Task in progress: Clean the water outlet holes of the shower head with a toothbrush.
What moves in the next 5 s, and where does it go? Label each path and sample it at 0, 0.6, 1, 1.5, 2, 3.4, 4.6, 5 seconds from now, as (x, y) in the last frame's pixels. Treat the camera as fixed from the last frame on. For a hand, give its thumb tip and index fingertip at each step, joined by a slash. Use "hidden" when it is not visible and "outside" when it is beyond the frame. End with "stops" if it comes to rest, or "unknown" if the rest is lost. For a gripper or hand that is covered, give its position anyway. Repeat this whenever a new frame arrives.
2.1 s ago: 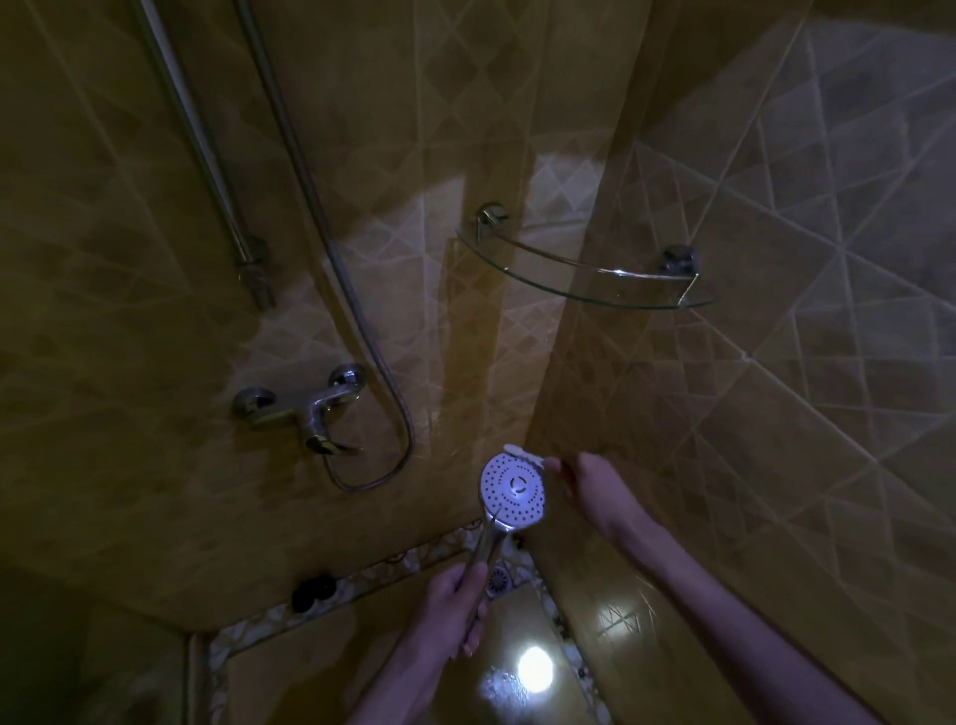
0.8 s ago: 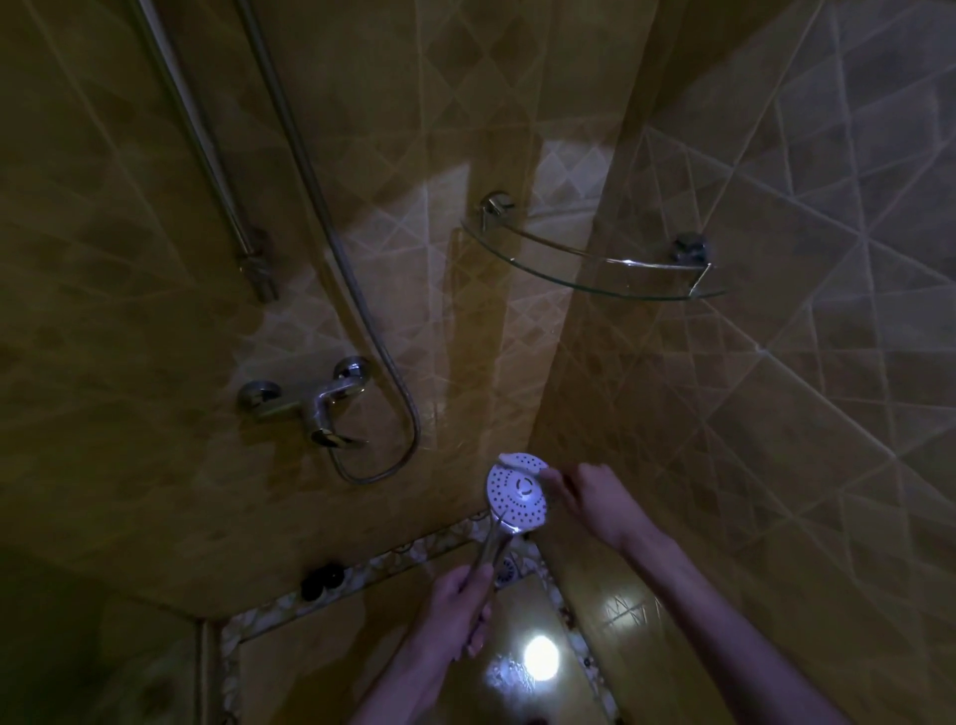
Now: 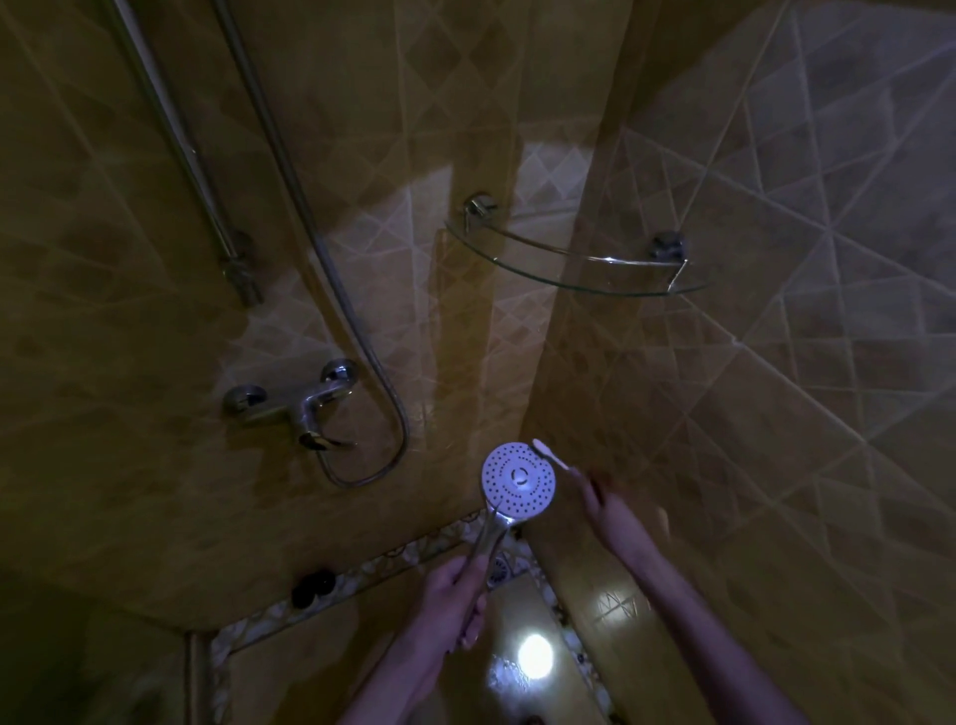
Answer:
chrome handheld shower head: (512, 501) (509, 511) (498, 513) (498, 518) (503, 501) (487, 484) (490, 497) (498, 498)
white toothbrush: (568, 468) (517, 499) (509, 510) (548, 503) (535, 524) (544, 489) (544, 492) (518, 511)
left hand: (483, 561)/(484, 588) (482, 571)/(482, 600) (473, 572)/(473, 598) (471, 580)/(473, 610) (478, 562)/(487, 587) (467, 547)/(478, 567) (468, 560)/(478, 579) (469, 567)/(476, 590)
right hand: (572, 472)/(572, 485) (524, 492)/(549, 512) (514, 505)/(542, 526) (553, 509)/(565, 533) (549, 526)/(556, 546) (554, 496)/(564, 524) (553, 496)/(558, 528) (526, 504)/(552, 530)

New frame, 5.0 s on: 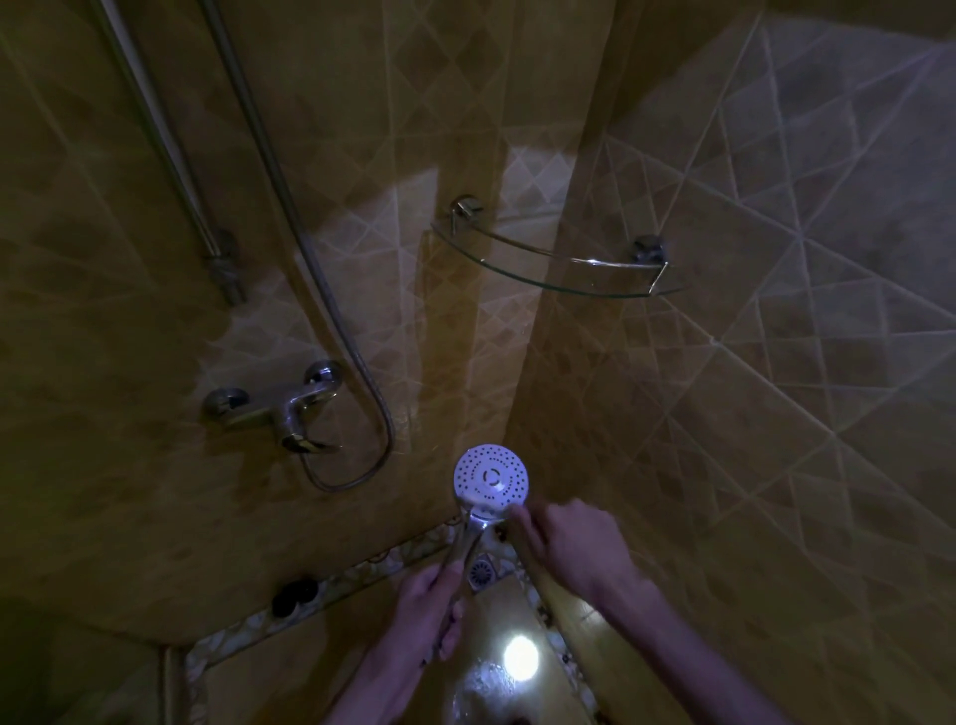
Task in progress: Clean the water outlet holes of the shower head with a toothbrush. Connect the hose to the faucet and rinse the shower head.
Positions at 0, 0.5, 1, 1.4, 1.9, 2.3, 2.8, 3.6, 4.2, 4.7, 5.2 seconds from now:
chrome handheld shower head: (487, 496) (486, 509) (489, 503) (491, 491) (467, 462) (456, 452) (445, 445) (427, 439) (346, 457) (44, 322) outside
white toothbrush: (506, 510) (504, 485) (544, 465) (539, 469) (588, 275) (568, 209) (550, 230) stops
left hand: (458, 566)/(466, 589) (460, 573)/(462, 598) (464, 566)/(465, 594) (465, 553)/(472, 574) (442, 525)/(458, 542) (436, 514)/(449, 538) (430, 507)/(442, 531) (421, 506)/(433, 523) (381, 544)/(390, 543) (125, 437)/(138, 437) outside
right hand: (515, 502)/(540, 527) (513, 479)/(534, 497) (548, 464)/(543, 496) (545, 472)/(534, 498) (604, 289)/(597, 305) (589, 214)/(576, 220) (559, 230)/(560, 219) (582, 189)/(579, 190) (448, 315)/(431, 317) (292, 222)/(274, 223) outside

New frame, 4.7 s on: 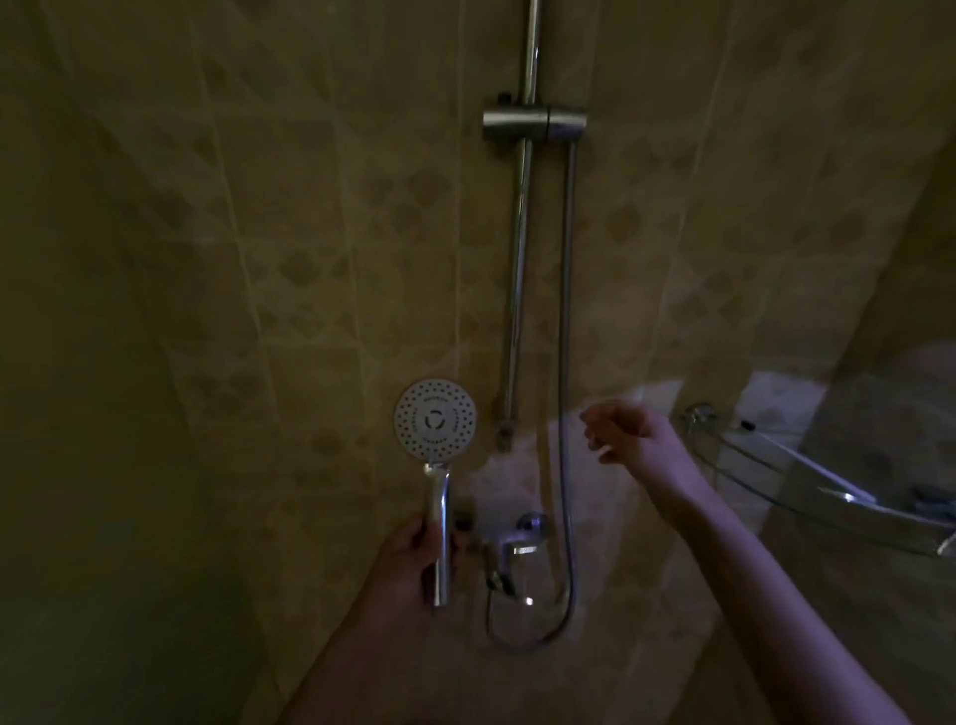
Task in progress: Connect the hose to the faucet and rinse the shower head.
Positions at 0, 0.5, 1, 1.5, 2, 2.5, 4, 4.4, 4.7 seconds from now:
chrome handheld shower head: (436, 447) (407, 301) (420, 292) (427, 284) (439, 293) (439, 371) (419, 664) (417, 658) (415, 671)
flexible metal shower hose: (563, 448) (563, 448) (575, 356) (585, 325) (608, 349) (586, 504) hidden outside outside
left hand: (446, 534)/(456, 537) (417, 383)/(428, 383) (429, 375)/(439, 372) (437, 363)/(447, 366) (450, 372)/(460, 373) (454, 447)/(464, 454) outside outside outside
right hand: (594, 419)/(581, 417) (594, 164)/(585, 174) (574, 173)/(565, 190) (601, 126)/(591, 135) (616, 107)/(599, 134) (585, 331)/(565, 348) unknown

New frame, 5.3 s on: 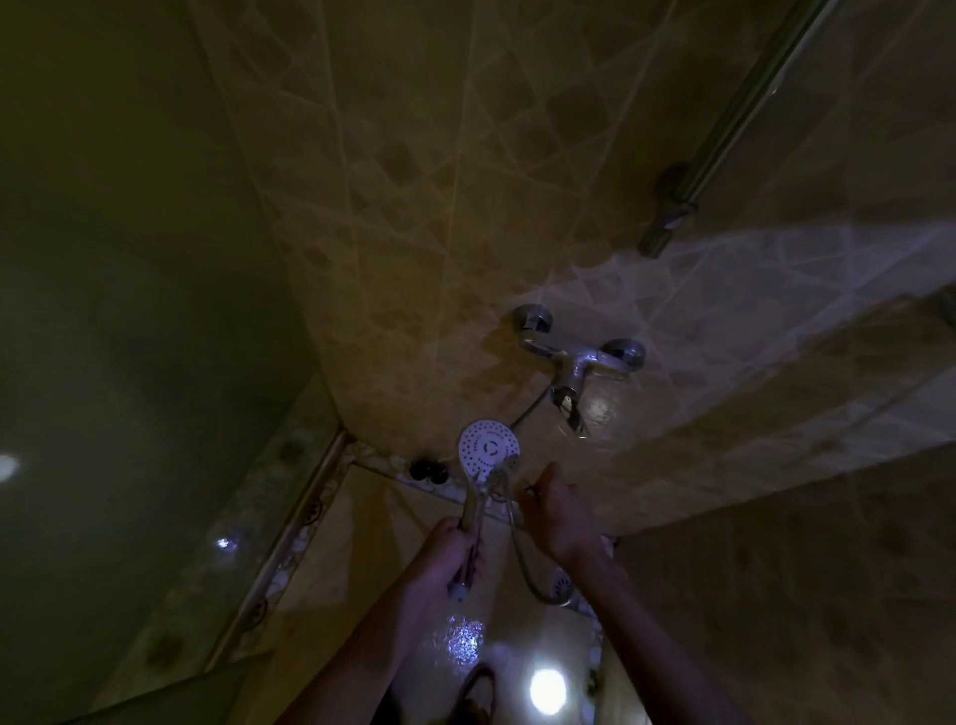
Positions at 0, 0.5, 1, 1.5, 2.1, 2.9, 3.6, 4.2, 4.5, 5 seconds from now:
chrome handheld shower head: (484, 468) (489, 460) (499, 460) (505, 464) (507, 484) (519, 491) (531, 494) stops
flexible metal shower hose: (541, 596) (527, 589) (560, 579) (530, 600) (540, 613) (542, 641) (557, 640) (561, 622) (551, 627) (559, 624)
left hand: (476, 531)/(482, 539) (478, 518)/(484, 524) (489, 514)/(496, 525) (487, 522)/(491, 525) (485, 538)/(487, 551) (499, 550)/(501, 563) (510, 552)/(513, 564) (509, 542)/(511, 556) stops
right hand: (526, 491)/(543, 492) (540, 465)/(556, 470) (538, 466)/(552, 463) (529, 478)/(546, 477) (530, 495)/(541, 494) (540, 501)/(546, 501) (550, 506)/(563, 498) (553, 507)/(567, 504) (556, 483)/(576, 478) (557, 505)/(566, 497)

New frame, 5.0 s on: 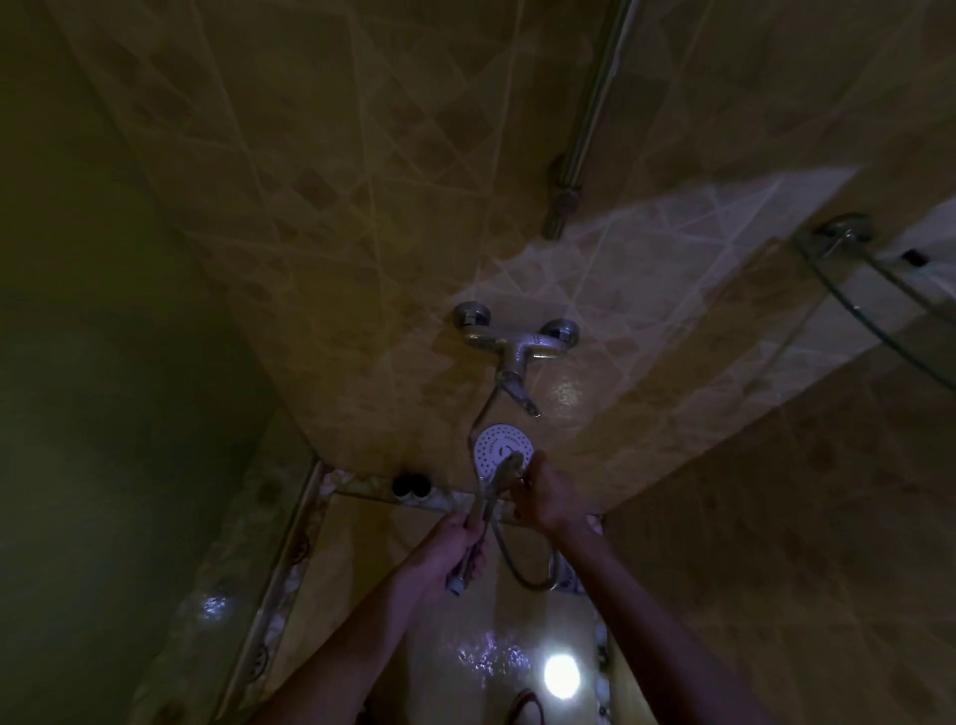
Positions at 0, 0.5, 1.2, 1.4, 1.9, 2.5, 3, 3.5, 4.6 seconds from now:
chrome handheld shower head: (494, 469) (489, 473) (477, 477) (476, 477) (477, 480) (480, 482) (475, 483) (480, 479) (405, 443)
flexible metal shower hose: (535, 587) (541, 588) (535, 598) (523, 601) (535, 602) (536, 602) (511, 616) (518, 613) (522, 531)
left hand: (479, 524)/(480, 534) (471, 527)/(472, 538) (461, 527)/(461, 541) (463, 531)/(463, 546) (460, 532)/(463, 546) (462, 535)/(464, 551) (458, 539)/(464, 544) (465, 535)/(469, 546) (397, 502)/(400, 504)
right hand: (517, 480)/(525, 472) (531, 477)/(545, 476) (520, 491)/(536, 494) (499, 487)/(508, 475) (522, 494)/(536, 490) (529, 489)/(544, 491) (520, 478)/(536, 469) (504, 481)/(515, 471) (509, 431)/(523, 416)

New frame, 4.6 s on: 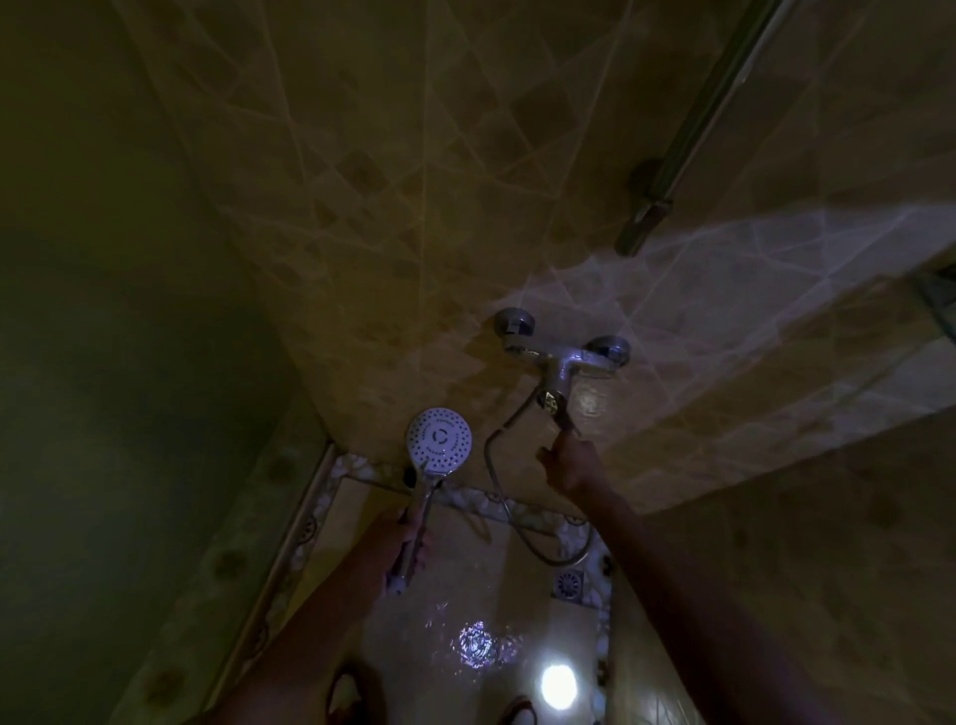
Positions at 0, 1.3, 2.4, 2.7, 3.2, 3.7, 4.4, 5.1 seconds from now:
chrome handheld shower head: (435, 459) (559, 440) (809, 383) (801, 373) (808, 375) (808, 390) (789, 398) (873, 397)
flexible metal shower hose: (550, 562) (581, 720) outside outside outside outside outside outside
chrome faucet lever: (560, 414) hidden (614, 462) stops
left hand: (421, 522)/(426, 526) (556, 535)/(563, 535) (803, 527)/(812, 514) (797, 519)/(809, 512) (795, 527)/(813, 515) (842, 540)/(820, 513) (783, 515)/(821, 496) (802, 501)/(832, 496)
right hand: (544, 452)/(559, 436) (629, 569)/(642, 581) (752, 645)/(754, 641) (744, 637)/(746, 638) (739, 632)/(712, 616) (735, 645)/(707, 653) (765, 656)/(726, 656) (764, 653)/(729, 655)

